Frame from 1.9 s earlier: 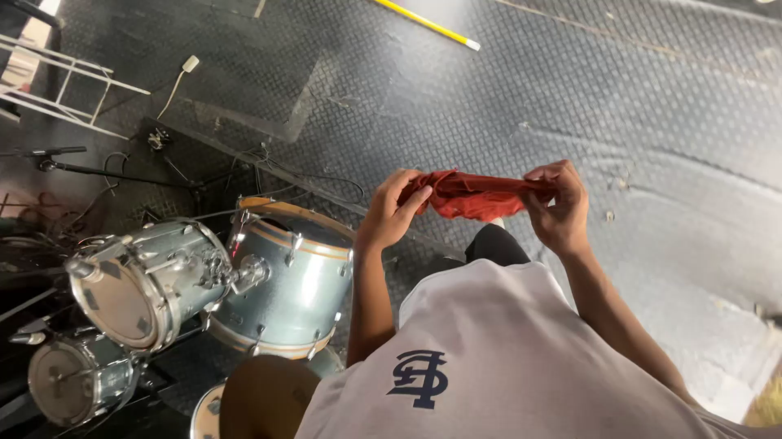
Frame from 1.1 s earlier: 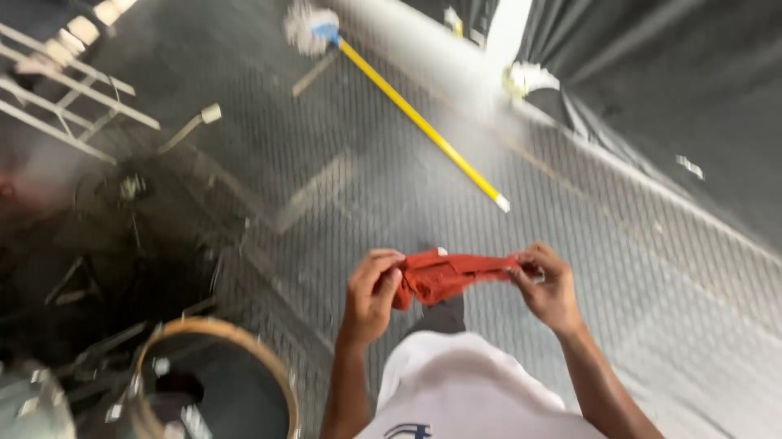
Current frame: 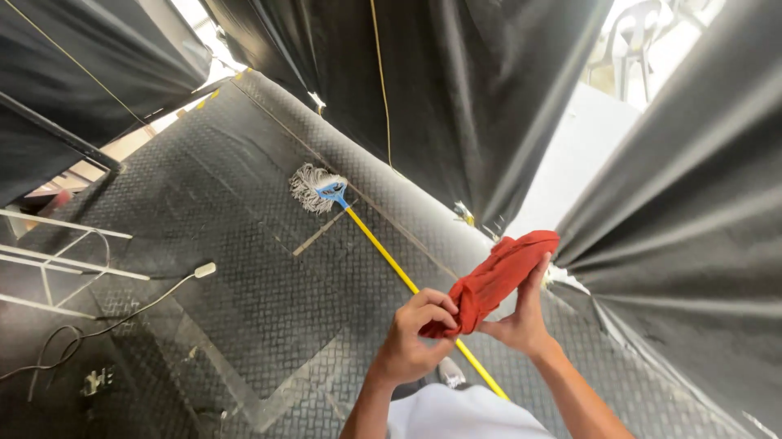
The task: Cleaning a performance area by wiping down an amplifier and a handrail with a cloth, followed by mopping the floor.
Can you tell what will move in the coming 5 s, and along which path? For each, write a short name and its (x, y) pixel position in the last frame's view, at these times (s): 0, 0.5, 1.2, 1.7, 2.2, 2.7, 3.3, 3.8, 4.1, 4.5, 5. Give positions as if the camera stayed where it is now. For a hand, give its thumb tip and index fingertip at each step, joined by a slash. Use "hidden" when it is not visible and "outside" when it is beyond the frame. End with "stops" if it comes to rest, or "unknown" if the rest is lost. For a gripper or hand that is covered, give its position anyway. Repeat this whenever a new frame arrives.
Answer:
red cloth: (499, 278) (328, 159) (178, 97) (61, 115) outside outside outside outside outside outside outside
left hand: (455, 338)/(451, 331) (286, 201)/(279, 197) (158, 114)/(142, 113) (58, 141)/(46, 140) outside outside outside outside outside outside outside
right hand: (467, 324)/(550, 253) (328, 196)/(354, 129) (204, 138)/(194, 72) (85, 130)/(50, 79) (12, 132)/outside outside outside outside outside outside outside

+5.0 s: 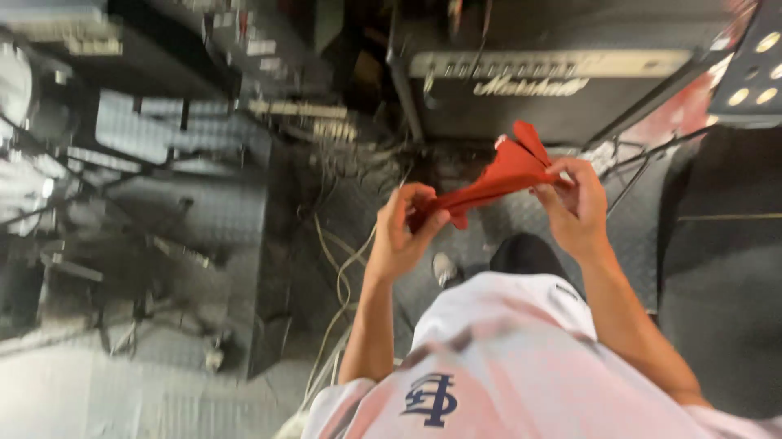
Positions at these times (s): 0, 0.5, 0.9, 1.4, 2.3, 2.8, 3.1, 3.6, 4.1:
red cloth: (503, 178) outside outside outside (656, 261) (616, 408) (571, 372) (629, 128) outside
left hand: (442, 210)/(428, 192) (591, 44)/(578, 16) (567, 29)/(528, 1) (568, 22)/outside (671, 313)/(644, 301) outside outside (612, 248)/(601, 260) (599, 43)/(580, 18)
right hand: (532, 185)/(545, 171) outside outside outside (645, 206)/(622, 201) (580, 333)/(577, 319) (587, 359)/(587, 319) (597, 182)/(700, 48) outside

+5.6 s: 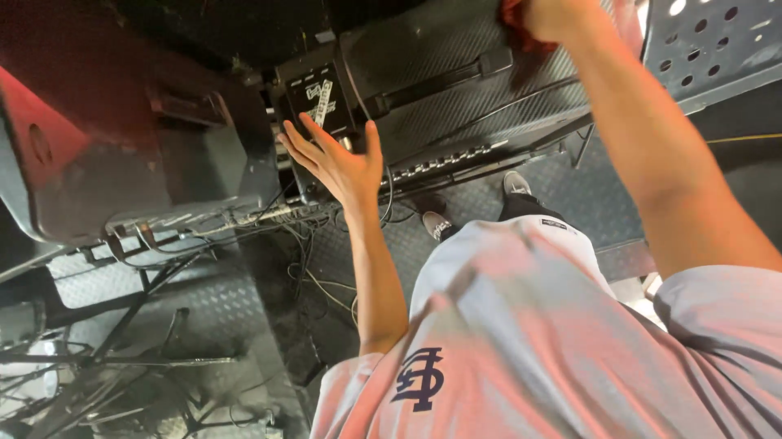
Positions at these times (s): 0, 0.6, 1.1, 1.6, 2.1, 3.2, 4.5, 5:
red cloth: (516, 19) (593, 20) (589, 59) (586, 86) (599, 37) (571, 120) (533, 161) (510, 158)
left hand: (378, 124)/(305, 111) (547, 69)/(497, 36) (546, 68)/(496, 36) (654, 23)/outside (679, 0)/outside (669, 35)/(655, 8) (651, 142)/(648, 121) (644, 120)/(650, 91)
right hand: (491, 29)/(490, 21) (589, 61)/(576, 15) unknown

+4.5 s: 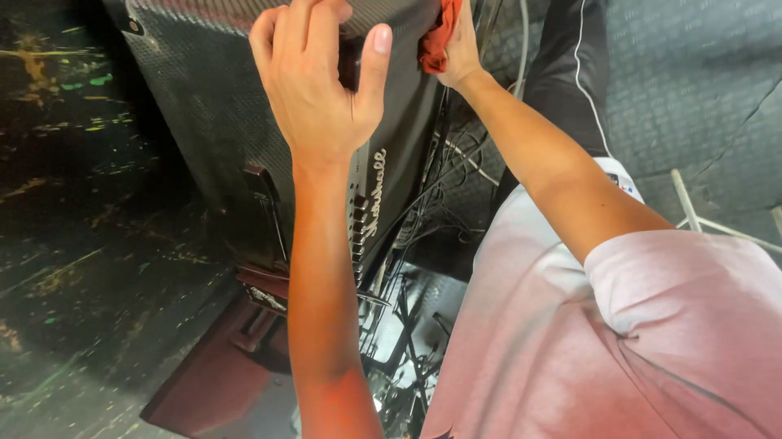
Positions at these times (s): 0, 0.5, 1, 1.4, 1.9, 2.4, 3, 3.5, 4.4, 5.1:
red cloth: (437, 37) (373, 146) (365, 159) (419, 150) (363, 163) (195, 102) (366, 143) (442, 237) (405, 181) (403, 173)
left hand: (387, 28)/(349, 6) (317, 74)/(275, 23) unknown
right hand: (414, 36)/(421, 1) (366, 183)/(374, 115) (363, 189)/(350, 150) (429, 176)/(397, 127) (364, 190)/(375, 204) (104, 46)/(138, 99) (367, 189)/(317, 193) (467, 270)/(423, 281) (440, 212)/(435, 217) (442, 212)/(439, 218)

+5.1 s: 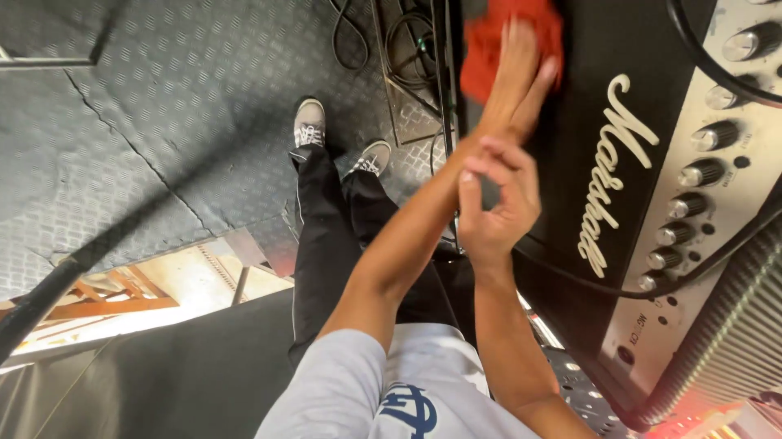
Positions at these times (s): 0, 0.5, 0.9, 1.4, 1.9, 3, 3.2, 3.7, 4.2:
red cloth: (499, 49) outside outside outside outside outside outside outside outside
right hand: (465, 173)/(468, 163) (511, 21)/outside outside outside outside outside outside unknown

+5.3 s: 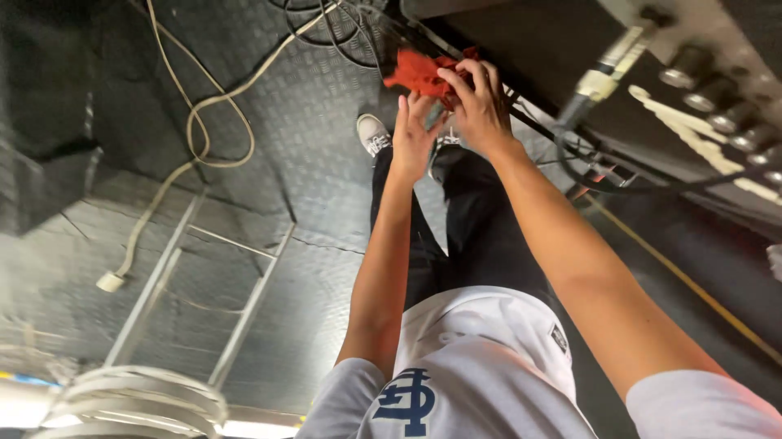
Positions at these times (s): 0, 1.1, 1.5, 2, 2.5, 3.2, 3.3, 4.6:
red cloth: (425, 76) (595, 155) (553, 219) (351, 423) outside outside outside outside
left hand: (401, 101)/(431, 85) (590, 159)/(581, 153) (537, 225)/(534, 216) outside outside outside outside outside
right hand: (450, 104)/(441, 73) (604, 172)/(609, 173) (569, 249)/(577, 239) (385, 411)/(388, 392) outside outside outside outside

